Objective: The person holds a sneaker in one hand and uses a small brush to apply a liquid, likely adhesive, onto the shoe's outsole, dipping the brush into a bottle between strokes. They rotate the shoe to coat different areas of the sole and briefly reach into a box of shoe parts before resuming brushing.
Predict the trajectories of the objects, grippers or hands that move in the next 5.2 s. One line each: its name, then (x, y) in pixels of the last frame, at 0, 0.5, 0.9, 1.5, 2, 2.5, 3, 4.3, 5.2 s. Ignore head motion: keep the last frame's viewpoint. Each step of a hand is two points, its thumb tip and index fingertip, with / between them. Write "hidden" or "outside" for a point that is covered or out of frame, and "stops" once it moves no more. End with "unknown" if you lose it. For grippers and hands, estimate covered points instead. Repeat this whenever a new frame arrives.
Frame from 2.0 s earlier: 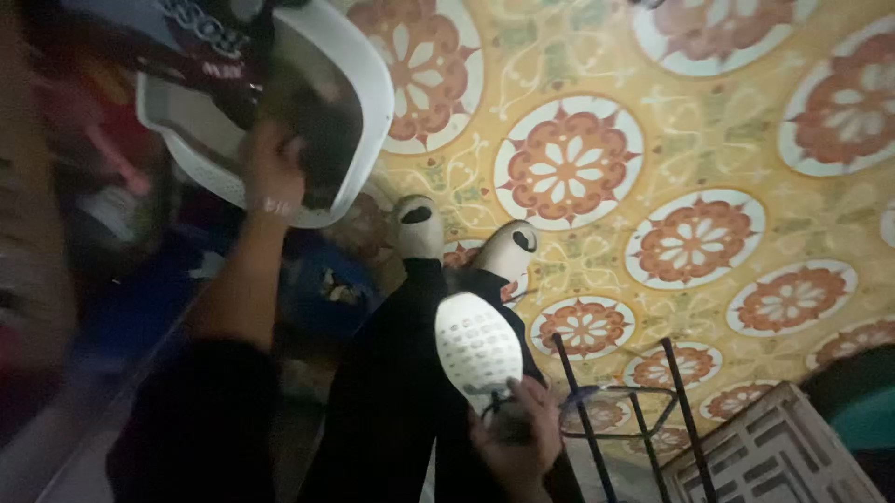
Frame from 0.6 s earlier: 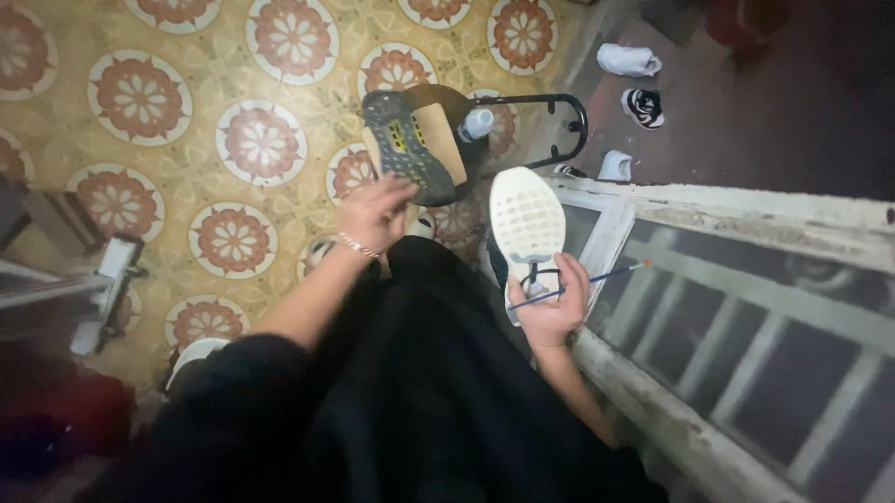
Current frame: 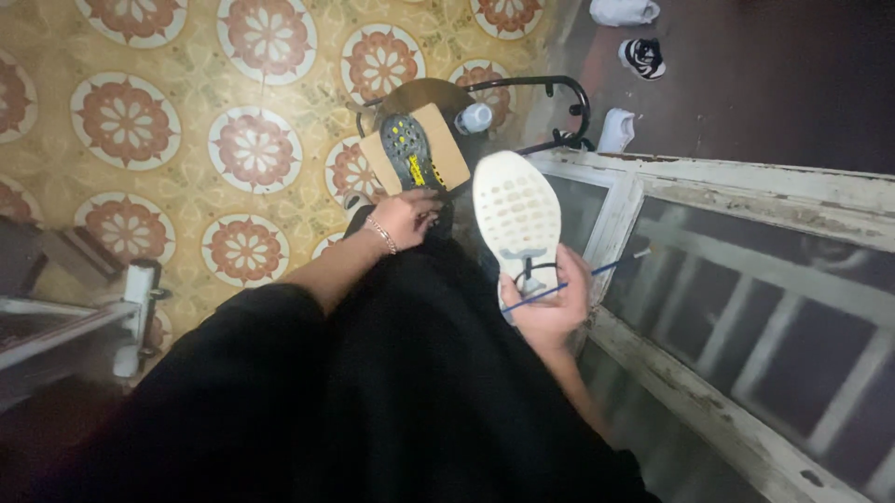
black sneaker with white sole: (519, 228) (446, 200) (363, 215) (281, 283) (316, 209) (322, 203) (380, 187) (484, 227) (501, 226)
small blue paintbrush: (573, 281) (552, 248) (572, 121) (537, 86) (507, 85) (506, 84) (610, 69) (734, 116) (764, 128)
black and yellow rubber outsole: (415, 170) (407, 152) stops
left hand: (428, 222)/(439, 206) (452, 236)/(435, 174) (369, 276)/(313, 174) (281, 321)/(230, 218) (391, 264)/(333, 222) (376, 261)/(328, 200) (412, 247)/(347, 154) (479, 308)/(433, 171) (479, 311)/(436, 177)
right hand: (507, 277)/(559, 249) (488, 261)/(541, 209) (632, 114)/(586, 115) (520, 88)/(530, 82) (484, 93)/(485, 88) (491, 89)/(495, 85) (616, 55)/(621, 60) (818, 79)/(810, 83) outside

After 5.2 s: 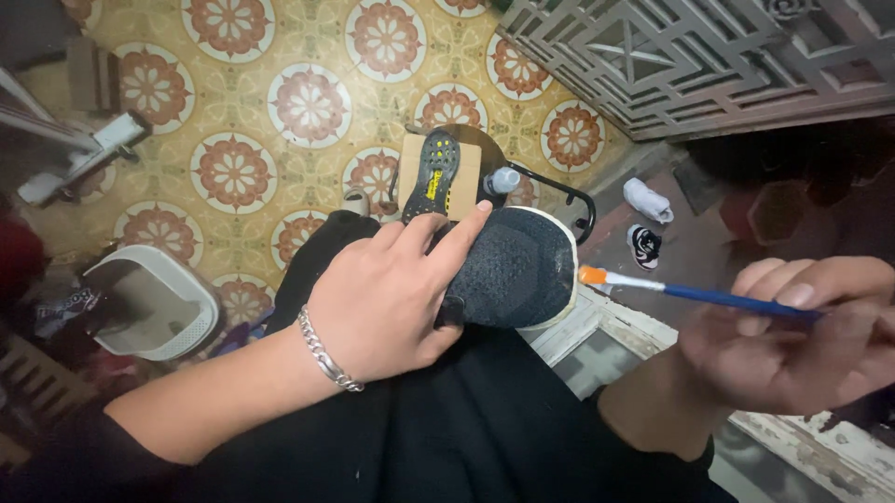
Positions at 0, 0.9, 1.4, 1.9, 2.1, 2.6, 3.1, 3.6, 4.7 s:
black sneaker with white sole: (510, 268) (504, 281) (494, 280) (487, 278) (479, 276) (466, 274) (457, 263) stops
small blue paintbrush: (734, 300) (738, 270) (710, 260) (691, 255) (683, 249) (662, 256) (661, 274) (668, 283) (656, 276)
left hand: (452, 330)/(483, 202) (450, 338)/(483, 211) (445, 340)/(478, 213) (440, 335)/(476, 214) (436, 336)/(469, 211) (431, 335)/(459, 209) (428, 326)/(453, 201) (430, 325)/(456, 199) (432, 316)/(457, 197)
right hand: (871, 318)/(843, 306) (852, 265)/(854, 256) (785, 244)/(790, 249) (756, 240)/(759, 246) (747, 230)/(753, 231) (719, 239)/(722, 247) (730, 291)/(754, 282) (729, 295)/(756, 287) (719, 289)/(730, 287)

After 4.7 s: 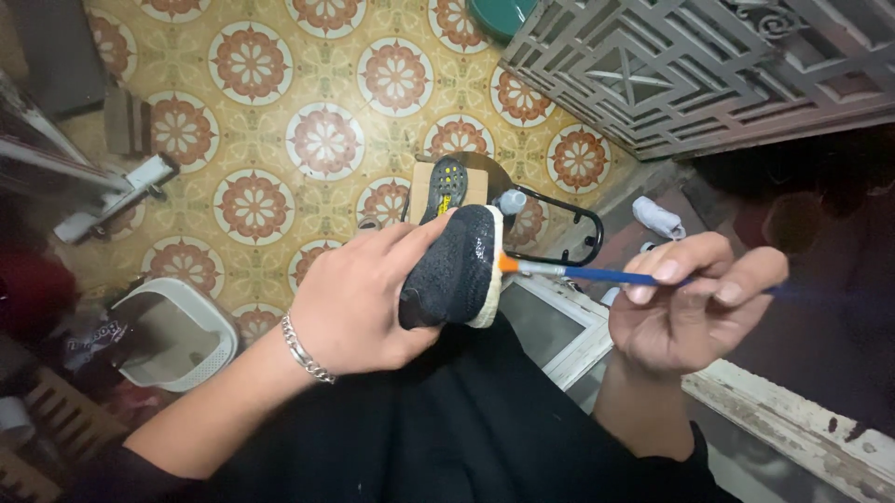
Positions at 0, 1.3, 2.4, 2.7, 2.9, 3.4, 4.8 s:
black sneaker with white sole: (454, 268) (385, 222) (373, 218) (393, 215) (405, 219) (470, 249) (468, 248)
small blue paintbrush: (643, 279) (641, 212) (528, 188) (543, 192) (568, 202) (629, 244) (609, 309)
left hand: (431, 327)/(451, 213) (391, 292)/(367, 177) (321, 224)/(345, 187) (337, 224)/(365, 180) (348, 215)/(380, 177) (429, 236)/(444, 215) (417, 245)/(446, 216)
right hand: (702, 289)/(715, 287) (662, 202)/(682, 209) (514, 188)/(518, 184) (530, 188)/(535, 187) (557, 194)/(566, 195) (639, 234)/(640, 244) (626, 322)/(661, 330)

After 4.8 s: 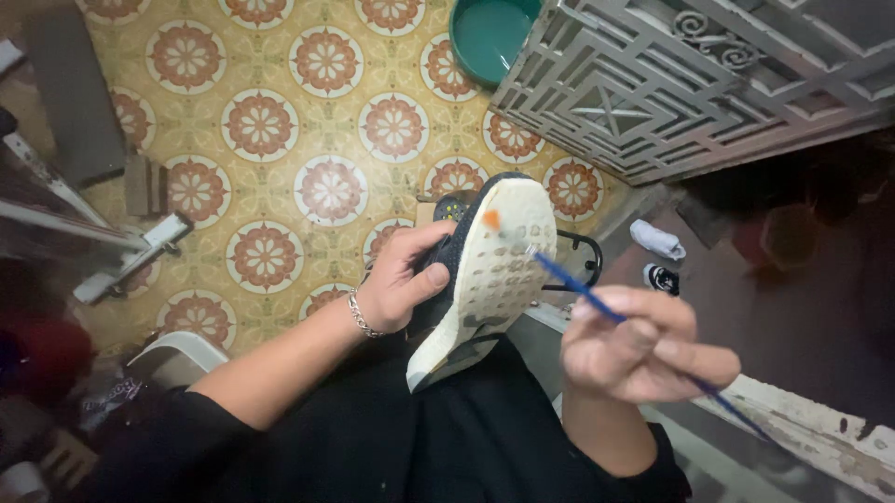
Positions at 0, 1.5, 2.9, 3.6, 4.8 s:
black sneaker with white sole: (489, 277) (462, 285) (408, 267) (397, 261) (445, 277)
small blue paintbrush: (622, 321) (602, 292) (627, 239) (529, 224) (619, 260)
left hand: (446, 276)/(467, 250) (412, 273)/(449, 240) (352, 263)/(393, 230) (346, 270)/(374, 230) (389, 277)/(427, 245)
right hand: (639, 330)/(671, 336) (621, 283)/(653, 296) (616, 224)/(633, 233) (518, 223)/(519, 220) (624, 253)/(635, 261)

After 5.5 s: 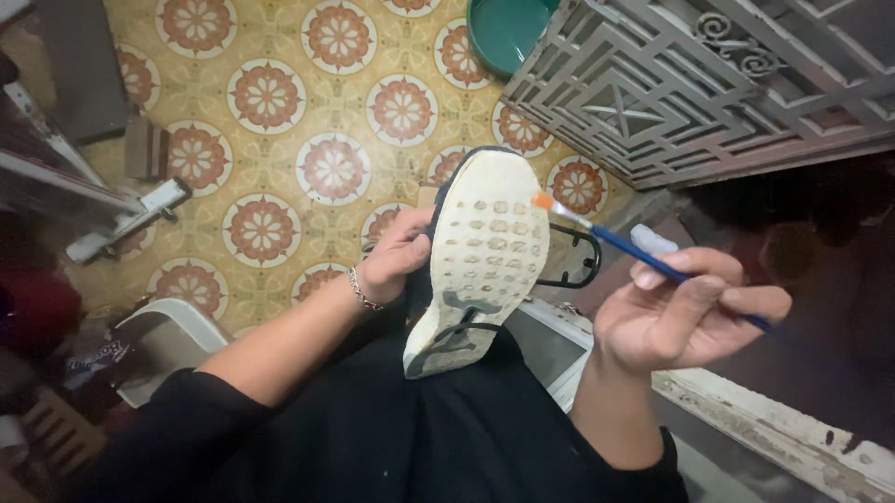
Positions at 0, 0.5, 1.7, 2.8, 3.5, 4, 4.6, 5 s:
black sneaker with white sole: (480, 260) (472, 261) (443, 262) (433, 260) stops
small blue paintbrush: (664, 268) (650, 225) (660, 214) (633, 215) (608, 217) (633, 243) (607, 209) (593, 231)
left hand: (422, 245)/(469, 229) (414, 244)/(457, 229) (386, 238)/(434, 224) (381, 235)/(431, 214) (379, 223)/(429, 208) (379, 224)/(424, 211) (381, 227)/(428, 215) (384, 230)/(430, 219)
right hand: (706, 274)/(724, 287) (684, 230)/(702, 238) (675, 210)/(691, 216) (647, 197)/(658, 207) (594, 199)/(626, 209) (607, 215)/(643, 221) (591, 197)/(618, 205) (573, 217)/(604, 222)

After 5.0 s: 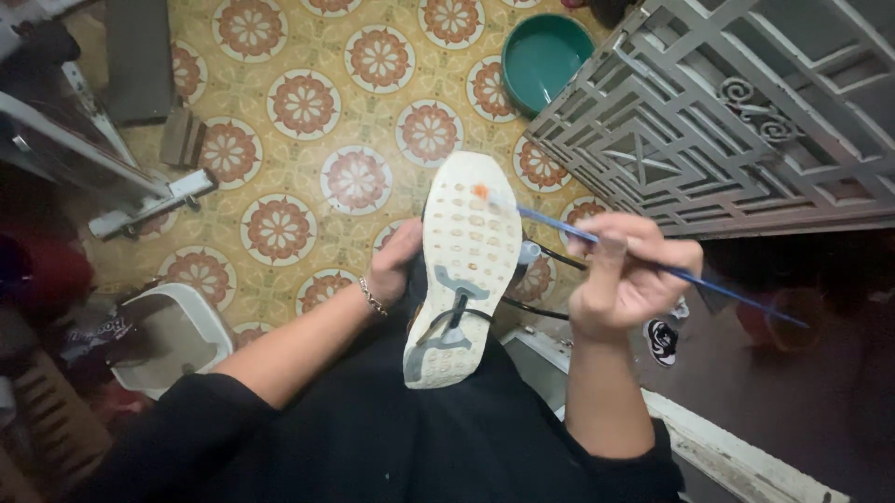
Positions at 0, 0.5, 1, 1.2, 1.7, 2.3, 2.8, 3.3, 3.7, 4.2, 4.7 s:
black sneaker with white sole: (464, 268) (461, 264) (466, 263) (461, 261) (448, 249) (344, 249) (287, 257) (373, 248) (408, 246) (495, 232) (497, 224)
small blue paintbrush: (632, 254) (627, 261) (625, 250) (624, 273) (676, 242) (573, 250) (552, 240) (587, 261) (595, 272) (659, 293) (627, 302)
left hand: (421, 233)/(463, 229) (416, 225)/(457, 223) (422, 229)/(462, 227) (418, 224)/(456, 224) (403, 231)/(443, 210) (344, 290)/(378, 226) (312, 331)/(332, 269) (398, 303)/(394, 268) (429, 302)/(428, 268) (504, 286)/(504, 248) (512, 290)/(514, 253)
right hand: (615, 239)/(644, 247) (612, 242)/(638, 247) (605, 238)/(633, 241) (602, 250)/(628, 257) (694, 233)/(695, 249) (562, 243)/(567, 246) (536, 237)/(541, 237) (578, 251)/(585, 254) (592, 262)/(600, 266) (695, 304)/(690, 307) (651, 299)/(664, 305)

